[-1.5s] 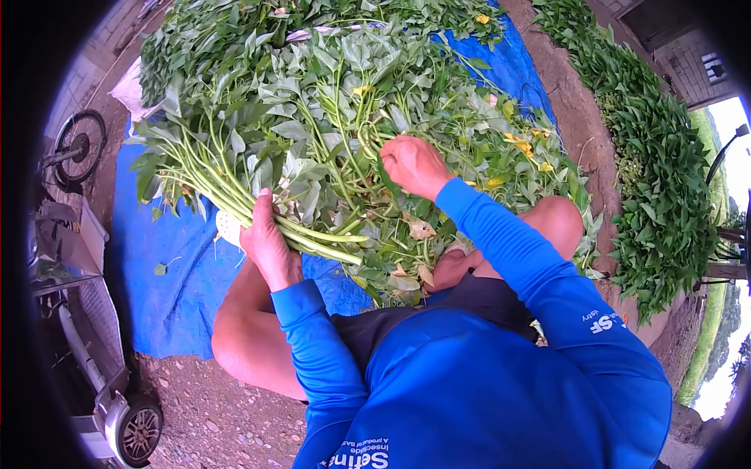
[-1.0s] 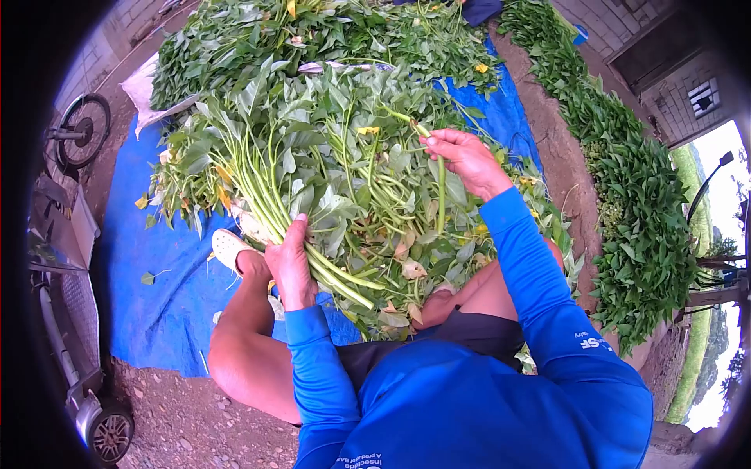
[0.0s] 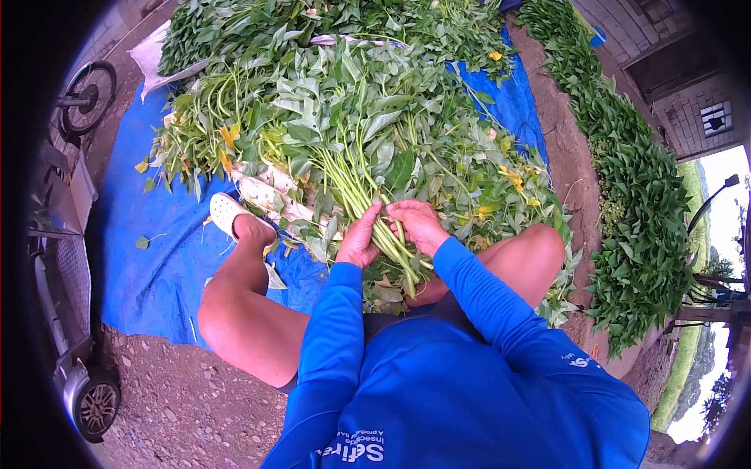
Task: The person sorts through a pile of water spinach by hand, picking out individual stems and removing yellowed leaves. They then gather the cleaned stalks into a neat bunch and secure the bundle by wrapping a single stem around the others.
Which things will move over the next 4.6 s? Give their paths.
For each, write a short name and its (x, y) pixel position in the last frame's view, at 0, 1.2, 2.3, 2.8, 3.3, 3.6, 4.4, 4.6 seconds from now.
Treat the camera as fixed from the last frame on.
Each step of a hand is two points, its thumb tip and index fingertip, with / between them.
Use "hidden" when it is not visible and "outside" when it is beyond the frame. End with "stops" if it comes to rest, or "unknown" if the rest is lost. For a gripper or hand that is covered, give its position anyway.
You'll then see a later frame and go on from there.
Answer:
bunch of water spinach stalks: (354, 190) (332, 185) (280, 173) (314, 170) (332, 179) (332, 183) (225, 195) (227, 186)
water spinach stem: hidden hidden (377, 142) (464, 104) (365, 177) (361, 187) hidden hidden
left hand: (378, 201)/(388, 208) (363, 206)/(359, 209) (317, 194)/(315, 199) (349, 193)/(346, 202) (360, 190)/(363, 197) (358, 191)/(365, 201) (271, 198)/(271, 207) (269, 195)/(269, 203)
right hand: (388, 207)/(387, 209) (348, 154)/(346, 156) (383, 151)/(388, 145) (485, 129)/(473, 128) (396, 211)/(389, 217) (385, 222)/(382, 218) (382, 163)/(406, 133) (370, 174)/(400, 137)

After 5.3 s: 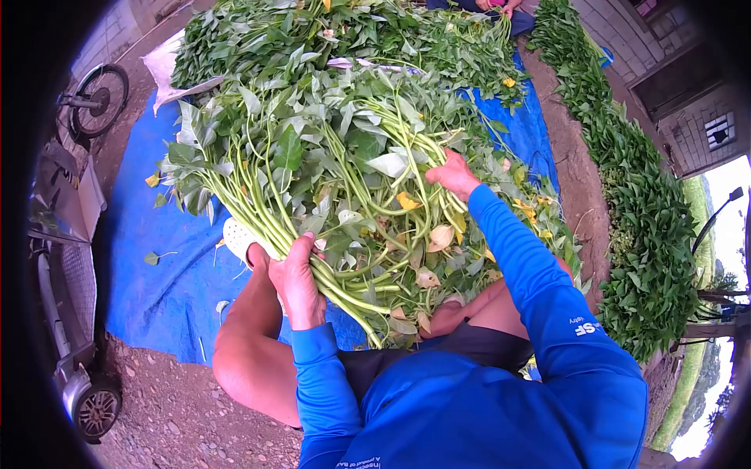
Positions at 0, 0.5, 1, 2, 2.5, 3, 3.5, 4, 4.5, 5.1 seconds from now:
bunch of water spinach stalks: (261, 215) (264, 217) (264, 222) (355, 218) (363, 235) (357, 227) (349, 226) (326, 215) (366, 221) (243, 238)
tangled clump of water spinach: (420, 152) (471, 125) (412, 193) (439, 204) stops
water spinach stem: hidden hidden hidden (444, 152) (375, 230) hidden hidden hidden hidden hidden
left hand: (308, 236)/(291, 231) (306, 234)/(292, 232) (304, 239)/(299, 240) (390, 241)/(388, 245) (394, 255)/(391, 258) (391, 262)/(382, 261) (376, 241)/(372, 250) (362, 233)/(361, 237) (388, 282)/(377, 265) (286, 254)/(280, 248)
right hand: (428, 177)/(433, 154) (478, 154)/(463, 145) (447, 201)/(445, 202) (456, 210)/(453, 186) (390, 278)/(386, 272) (348, 148)/(343, 148) (406, 312)/(404, 298) (440, 329)/(440, 327) (383, 167)/(380, 174) (410, 214)/(411, 209)

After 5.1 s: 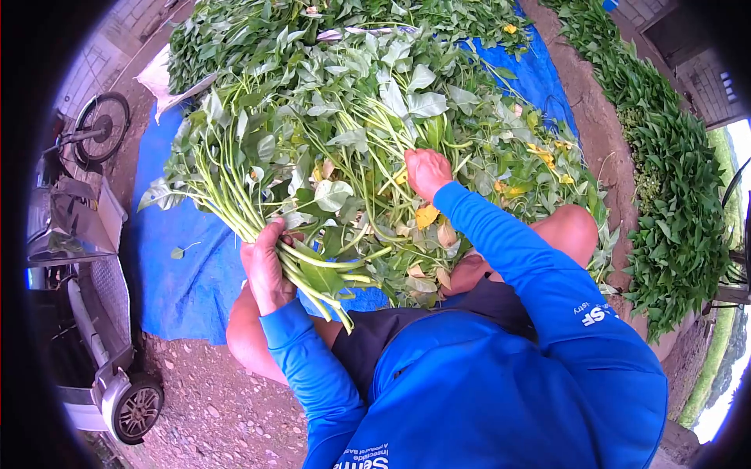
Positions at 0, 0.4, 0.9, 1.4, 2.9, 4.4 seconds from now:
bunch of water spinach stalks: (237, 211) (257, 197) (306, 174) (344, 179) (354, 183) (240, 219)
water spinach stem: (397, 138) (430, 74) (490, 79) (492, 95) hidden hidden
left hand: (279, 220)/(274, 215) (298, 212)/(293, 209) (345, 193)/(345, 195) (378, 197)/(372, 194) (387, 193)/(385, 190) (281, 220)/(288, 227)
right hand: (412, 166)/(413, 162) (449, 83)/(445, 89) (516, 109)/(494, 88) (518, 105)/(515, 115) (412, 235)/(404, 230) (392, 175)/(400, 179)

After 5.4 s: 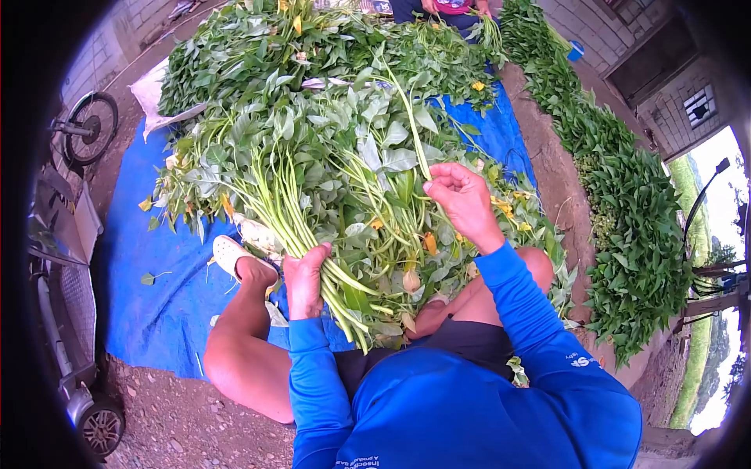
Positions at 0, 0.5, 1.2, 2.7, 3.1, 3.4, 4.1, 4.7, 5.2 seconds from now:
bunch of water spinach stalks: (287, 220) (330, 231) (264, 234) (291, 222) (315, 231) (323, 240) (261, 237) (290, 222) (312, 223)
water spinach stem: (414, 131) (350, 230) hidden hidden hidden hidden hidden hidden hidden
water spinach stem: hidden hidden (372, 196) (418, 122) (344, 237) (344, 253) hidden hidden hidden
water spinach stem: hidden hidden hidden hidden hidden hidden (379, 182) (387, 128) (336, 235)
left hand: (324, 245)/(323, 246) (356, 247)/(361, 246) (297, 244)/(297, 246) (322, 237)/(323, 245) (337, 240)/(345, 244) (346, 248)/(351, 253) (295, 245)/(297, 249) (322, 235)/(324, 240) (339, 238)/(343, 237)
right hand: (427, 187)/(427, 173) (371, 263)/(371, 253) (383, 217)/(387, 217) (429, 168)/(432, 148) (361, 266)/(358, 251) (360, 280)/(356, 267) (390, 205)/(392, 202) (434, 185)/(429, 170) (367, 276)/(363, 265)

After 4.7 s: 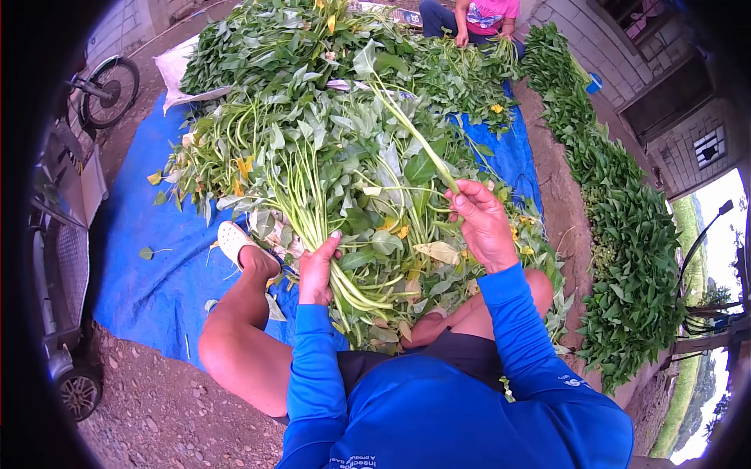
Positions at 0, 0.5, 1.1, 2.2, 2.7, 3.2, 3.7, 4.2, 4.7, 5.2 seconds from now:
bunch of water spinach stalks: (307, 216) (328, 220) (322, 217) (315, 221) (308, 218) (310, 218) (301, 220) (292, 215) (296, 214) (312, 210)
water spinach stem: (419, 137) (351, 234) hidden hidden hidden hidden hidden hidden hidden hidden
left hand: (338, 233)/(338, 238) (353, 238)/(356, 238) (354, 234)/(353, 238) (340, 231)/(342, 236) (333, 229)/(333, 233) (338, 232)/(340, 234) (332, 228)/(332, 227) (321, 225)/(323, 229) (324, 227)/(326, 229) (337, 228)/(338, 223)
right hand: (457, 198)/(453, 183) (377, 278)/(374, 268) (418, 223)/(421, 208) (421, 287)/(412, 264) (423, 280)/(420, 267) (429, 273)/(418, 263) (407, 281)/(413, 284) (428, 280)/(417, 271) (433, 287)/(432, 282) (409, 287)/(403, 281)

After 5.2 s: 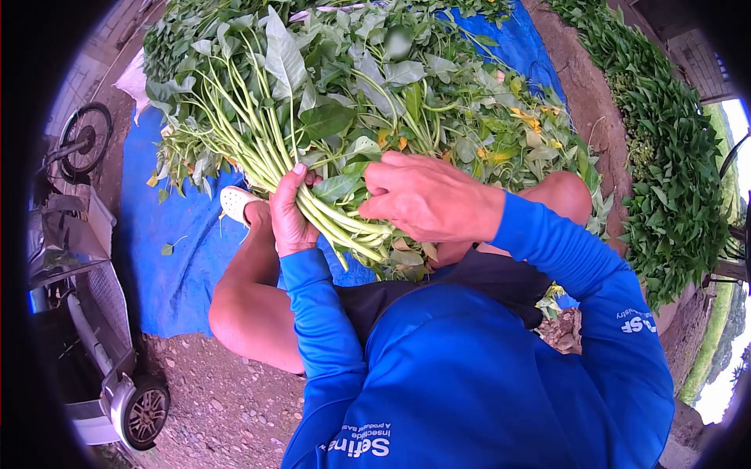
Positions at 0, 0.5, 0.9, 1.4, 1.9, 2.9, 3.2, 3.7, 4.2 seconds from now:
bunch of water spinach stalks: (266, 155) (215, 192) (230, 180) (241, 173) (294, 164) (311, 172) (325, 174) (305, 175) (221, 202)
water spinach stem: (391, 106) (391, 106) (386, 104) (399, 90) (426, 27) (328, 148) (349, 187) hidden hidden
left hand: (298, 164)/(302, 158) (242, 184)/(245, 184) (257, 178)/(260, 180) (269, 175)/(274, 176) (321, 175)/(324, 178) (335, 177)/(343, 179) (343, 181)/(351, 178) (339, 188)/(339, 186) (257, 210)/(260, 205)
right hand: (388, 214)/(379, 208) (465, 172)/(460, 166) (384, 142)/(395, 153) (410, 122)/(412, 107) (435, 38)/(450, 41) (364, 157)/(365, 152) (383, 201)/(386, 207) (438, 194)/(442, 184) (305, 79)/(304, 82)

